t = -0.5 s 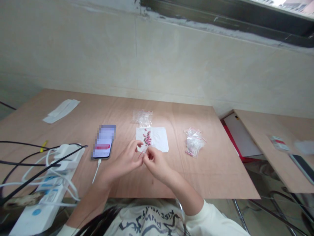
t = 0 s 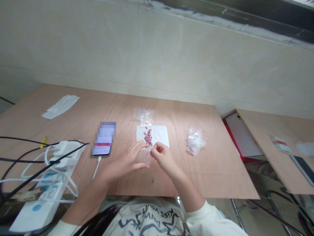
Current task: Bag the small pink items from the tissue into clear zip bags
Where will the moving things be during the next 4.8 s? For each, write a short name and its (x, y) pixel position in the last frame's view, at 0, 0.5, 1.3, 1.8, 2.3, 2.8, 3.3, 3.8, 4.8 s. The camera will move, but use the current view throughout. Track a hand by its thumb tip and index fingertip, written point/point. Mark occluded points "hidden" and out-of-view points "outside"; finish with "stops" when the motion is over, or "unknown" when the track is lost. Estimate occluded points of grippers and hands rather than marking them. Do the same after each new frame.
small clear zip bag: (145, 153) (141, 141) (140, 144) stops
left hand: (147, 164)/(149, 147) (143, 147)/(142, 137) (141, 149)/(141, 141) (140, 151)/(139, 142) (140, 150)/(140, 142) (139, 151)/(139, 142) (140, 151)/(139, 142) stops
right hand: (152, 150)/(154, 154) (153, 138)/(151, 137) (153, 144)/(151, 145) (152, 146)/(150, 146) (151, 146)/(148, 144) (148, 146)/(145, 144) (147, 144)/(145, 144) (152, 139)/(150, 139) (151, 143)/(150, 143)

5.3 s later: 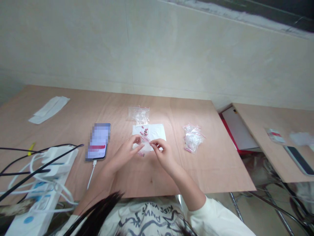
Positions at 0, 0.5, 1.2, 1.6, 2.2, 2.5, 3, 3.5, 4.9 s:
small clear zip bag: (144, 148) (151, 151) (150, 152) (152, 147) (192, 140) stops
small clear zip bag: hidden hidden hidden hidden hidden hidden (140, 118) (142, 115) (144, 149)
left hand: (143, 145)/(142, 139) (145, 144)/(146, 146) (148, 147)/(149, 151) (146, 144)/(147, 146) (140, 143)/(141, 144) (137, 145)/(138, 145) (131, 143)/(133, 145) (131, 141)/(133, 142) (142, 150)/(140, 153)
right hand: (152, 144)/(149, 144) (160, 144)/(160, 146) (151, 146)/(154, 149) (158, 143)/(161, 147) (196, 140)/(198, 141) (198, 139)/(201, 140) (142, 123)/(143, 117) (151, 117)/(147, 116) (148, 150)/(148, 155)

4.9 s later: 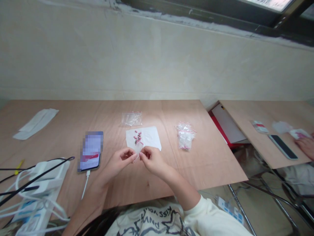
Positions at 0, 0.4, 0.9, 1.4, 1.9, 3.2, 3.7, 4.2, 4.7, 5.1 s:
small clear zip bag: (137, 153) (135, 151) (132, 148) (133, 147) (132, 147) stops
left hand: (135, 154)/(134, 157) (131, 154)/(136, 143) (136, 154)/(135, 141) (136, 151)/(134, 140) (134, 151)/(134, 142) (133, 151)/(133, 143) stops
right hand: (141, 153)/(141, 158) (139, 158)/(142, 161) (143, 144)/(142, 146) (139, 143)/(138, 143) (142, 144)/(139, 144) (139, 145)/(137, 144) stops

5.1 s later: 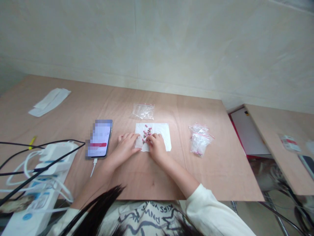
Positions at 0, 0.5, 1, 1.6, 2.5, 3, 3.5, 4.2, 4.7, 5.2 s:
small clear zip bag: (139, 142) (138, 142) (140, 142) (149, 150) (153, 156) (158, 151) (198, 143) (200, 147) stops
small clear zip bag: hidden hidden hidden hidden hidden hidden hidden (145, 112) (144, 111) (154, 112)
left hand: (140, 147)/(140, 137) (138, 146)/(139, 137) (141, 145)/(141, 136) (146, 146)/(146, 147) (152, 154)/(152, 156) (151, 150)/(152, 148) (134, 148)/(136, 148) (133, 144)/(136, 147) (134, 144)/(137, 146) (134, 145)/(137, 144)
right hand: (150, 141)/(146, 142) (145, 143)/(144, 141) (142, 141)/(141, 140) (160, 147)/(160, 147) (155, 152)/(157, 154) (164, 151)/(164, 154) (206, 138)/(204, 140) (148, 119)/(146, 117) (148, 117)/(144, 114) (165, 116)/(160, 113)

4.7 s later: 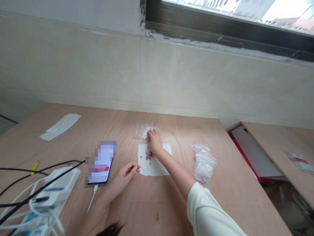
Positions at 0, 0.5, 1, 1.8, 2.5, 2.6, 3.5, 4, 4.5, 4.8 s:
small clear zip bag: (147, 132) (156, 133) (158, 169) (148, 176) (143, 169) (142, 167) (142, 164) stops
left hand: (138, 167)/(140, 169) (138, 168)/(140, 167) (151, 171)/(149, 172) (142, 177)/(146, 172) (146, 178)/(147, 161) (145, 174)/(145, 159) (145, 171)/(144, 158) stops
right hand: (151, 138)/(147, 135) (167, 137)/(162, 134) (168, 168)/(166, 166) (155, 180)/(156, 184) (154, 162)/(153, 166) (152, 164)/(152, 163) (154, 157)/(153, 156) (151, 157)/(150, 156) (153, 158)/(151, 157) (154, 157)/(152, 157)

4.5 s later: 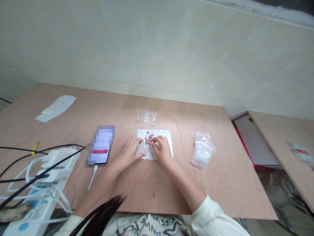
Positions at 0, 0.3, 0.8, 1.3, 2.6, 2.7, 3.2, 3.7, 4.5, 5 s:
small clear zip bag: (141, 148) (141, 148) (140, 148) (140, 148) (141, 148) (141, 149) (150, 156) (149, 158) (150, 156) (154, 157)
left hand: (144, 153)/(143, 142) (144, 153)/(143, 143) (143, 153)/(142, 142) (143, 153)/(142, 143) (144, 152)/(143, 142) (145, 150)/(143, 141) (145, 155)/(145, 149) (144, 151)/(143, 154) (149, 150)/(149, 154) (151, 153)/(150, 155)
right hand: (151, 143)/(149, 143) (152, 142)/(150, 142) (150, 145)/(149, 144) (149, 144)/(147, 143) (147, 145)/(145, 146) (143, 150)/(142, 149) (158, 156)/(158, 153) (158, 155)/(158, 158) (155, 153)/(155, 154) (158, 154)/(163, 158)

